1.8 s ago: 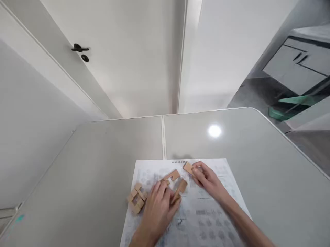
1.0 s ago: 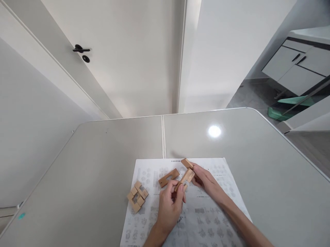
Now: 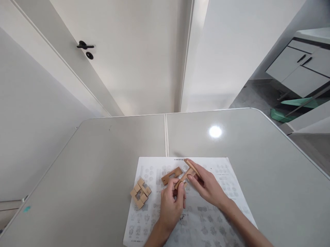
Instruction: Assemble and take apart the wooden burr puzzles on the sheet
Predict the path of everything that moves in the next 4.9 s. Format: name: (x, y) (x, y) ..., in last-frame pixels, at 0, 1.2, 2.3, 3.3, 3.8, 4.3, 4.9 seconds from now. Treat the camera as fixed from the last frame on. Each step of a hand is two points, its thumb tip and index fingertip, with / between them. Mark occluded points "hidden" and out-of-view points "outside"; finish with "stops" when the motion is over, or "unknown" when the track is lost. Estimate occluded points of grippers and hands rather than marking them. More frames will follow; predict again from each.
brown wooden puzzle slat: (185, 178) (185, 179) (183, 177) (163, 171) (167, 172) (169, 171) (176, 174)
brown wooden puzzle slat: (193, 168) (189, 172) (185, 177) (162, 170) (167, 170) (169, 169) (174, 171)
brown wooden puzzle slat: (172, 176) (172, 176) (172, 176) (178, 178) (199, 171) (197, 172) (189, 175)
left hand: (183, 182)/(184, 189) (183, 184)/(185, 191) (178, 182)/(182, 192) (162, 178)/(168, 183) (165, 177)/(170, 183) (166, 175)/(172, 185) (173, 178)/(178, 188)
right hand: (190, 176)/(186, 160) (187, 181)/(180, 165) (188, 181)/(183, 163) (182, 182)/(175, 175) (197, 167)/(195, 171) (197, 168)/(192, 171) (192, 174)/(183, 174)

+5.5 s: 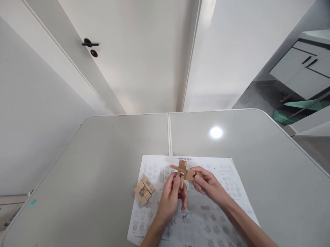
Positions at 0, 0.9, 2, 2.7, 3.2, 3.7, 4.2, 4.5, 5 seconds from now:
brown wooden puzzle slat: (182, 171) (184, 174) (184, 173) (216, 153) stops
pale notched wooden puzzle block: (141, 196) (141, 196) (141, 196) (141, 196) (141, 196) (141, 198) (144, 196) (167, 195) (178, 191)
pale notched wooden puzzle block: (148, 184) (148, 184) (148, 184) (148, 184) (148, 184) (149, 185) (151, 186) (175, 188) (186, 185)
pale notched wooden puzzle block: (144, 189) (144, 189) (144, 189) (144, 189) (144, 189) (144, 192) (147, 191) (172, 193) (183, 190)
left hand: (180, 176)/(184, 182) (183, 179)/(185, 187) (176, 176)/(178, 179) (178, 174)/(179, 182) (186, 193)/(187, 197) (153, 195)/(143, 178) (154, 191)/(145, 177) (180, 198)/(173, 175) (188, 200)/(184, 175)
right hand: (195, 175)/(188, 174) (192, 172)/(188, 172) (191, 176)/(190, 180) (215, 155)/(215, 161) (216, 155)/(210, 158) (196, 170)/(197, 176) (195, 171)/(196, 175) (195, 171)/(196, 175) (192, 175)/(194, 179)

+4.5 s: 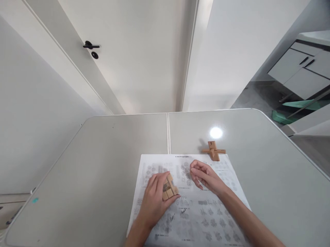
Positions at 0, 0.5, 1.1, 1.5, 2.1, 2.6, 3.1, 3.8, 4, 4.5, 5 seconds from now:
pale notched wooden puzzle block: (164, 191) (175, 187) (173, 186) (167, 179) (167, 177) (175, 182) (171, 177) (171, 178) (174, 179) (176, 184) (175, 182)
pale notched wooden puzzle block: (173, 185) (183, 183) (183, 183) (184, 180) (180, 176) (175, 181) (177, 176) (176, 178) stops
pale notched wooden puzzle block: (168, 189) (179, 185) stops
left hand: (178, 195)/(171, 173) (185, 197)/(182, 173) (181, 198)/(175, 176) (177, 190)/(168, 169) (174, 185)/(167, 167) (182, 192)/(175, 171) (177, 185)/(170, 167) (177, 186)/(170, 168) (181, 190)/(173, 169) (184, 197)/(176, 173) (183, 197)/(172, 171)
right hand: (192, 168)/(193, 172) (189, 172)/(191, 176) (183, 194)/(186, 184) (183, 191)/(187, 186) (186, 180)/(179, 175) (184, 183)/(179, 181) (186, 179)/(186, 181) (184, 183)/(186, 181) (184, 183)/(184, 181) (183, 182)/(183, 179) (183, 183)/(180, 182)

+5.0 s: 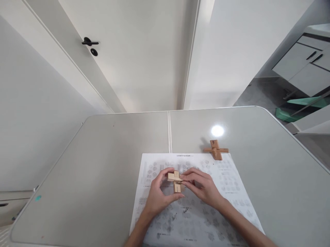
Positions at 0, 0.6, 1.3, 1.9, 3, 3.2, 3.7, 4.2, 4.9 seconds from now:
pale notched wooden puzzle block: (177, 182) (176, 181) (176, 179) (167, 172) (178, 182) (178, 184) (181, 198) (192, 235) (229, 184)
pale notched wooden puzzle block: (175, 178) (175, 178) (175, 174) (166, 168) hidden hidden hidden hidden hidden
pale notched wooden puzzle block: (181, 185) (181, 185) (181, 185) (177, 179) (183, 181) hidden hidden hidden hidden
left hand: (185, 196)/(174, 170) (184, 195)/(173, 170) (182, 190)/(169, 168) (174, 179)/(161, 164) (182, 189)/(178, 172) (182, 190)/(179, 174) (191, 215)/(179, 186) outside/(196, 218) (153, 193)/(153, 179)
right hand: (184, 182)/(181, 182) (185, 181)/(182, 186) (183, 177)/(182, 172) (180, 182)/(182, 181) (185, 182)/(186, 184) (185, 185)/(186, 187) (196, 195)/(191, 188) (202, 239)/outside (230, 189)/(232, 200)

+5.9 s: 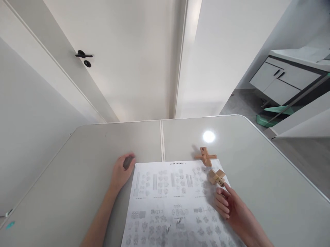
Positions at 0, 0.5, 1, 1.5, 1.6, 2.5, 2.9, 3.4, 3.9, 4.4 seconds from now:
left hand: (134, 160)/(133, 156) (140, 151)/(140, 152) (141, 153)/(141, 154) (141, 153)/(141, 154) (141, 154)/(141, 154) (141, 153)/(141, 154) (141, 153)/(141, 154) (141, 154)/(141, 155) (141, 157)/(142, 159) (140, 157)/(141, 159)
right hand: (223, 183)/(219, 196) (204, 201)/(206, 213) (203, 203)/(205, 214) (204, 203)/(205, 214) (204, 203)/(205, 214) (204, 203)/(205, 214) (202, 202)/(204, 214) (198, 166)/(193, 175) (197, 157)/(191, 164) (205, 155)/(194, 161)

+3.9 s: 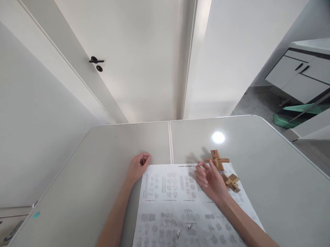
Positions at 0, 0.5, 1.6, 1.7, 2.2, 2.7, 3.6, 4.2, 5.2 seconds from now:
brown wooden puzzle slat: (217, 160) (217, 159) (212, 159) (208, 159) (190, 173) (187, 176) (186, 178) (186, 178) (184, 177)
left hand: (150, 157)/(151, 159) (149, 158)/(150, 159) (149, 157)/(150, 159) (149, 157)/(150, 159) (188, 194)/(185, 161) (193, 198)/(187, 163) (195, 202)/(186, 167) (198, 200)/(185, 165) (195, 192)/(184, 164)
right hand: (208, 160)/(202, 166) (217, 158)/(205, 163) (207, 162)/(207, 171) (205, 164)/(206, 176) (196, 185)/(208, 197) (194, 178)/(199, 196) (192, 177)/(199, 195) (192, 176)/(190, 181) (194, 176)/(188, 171)

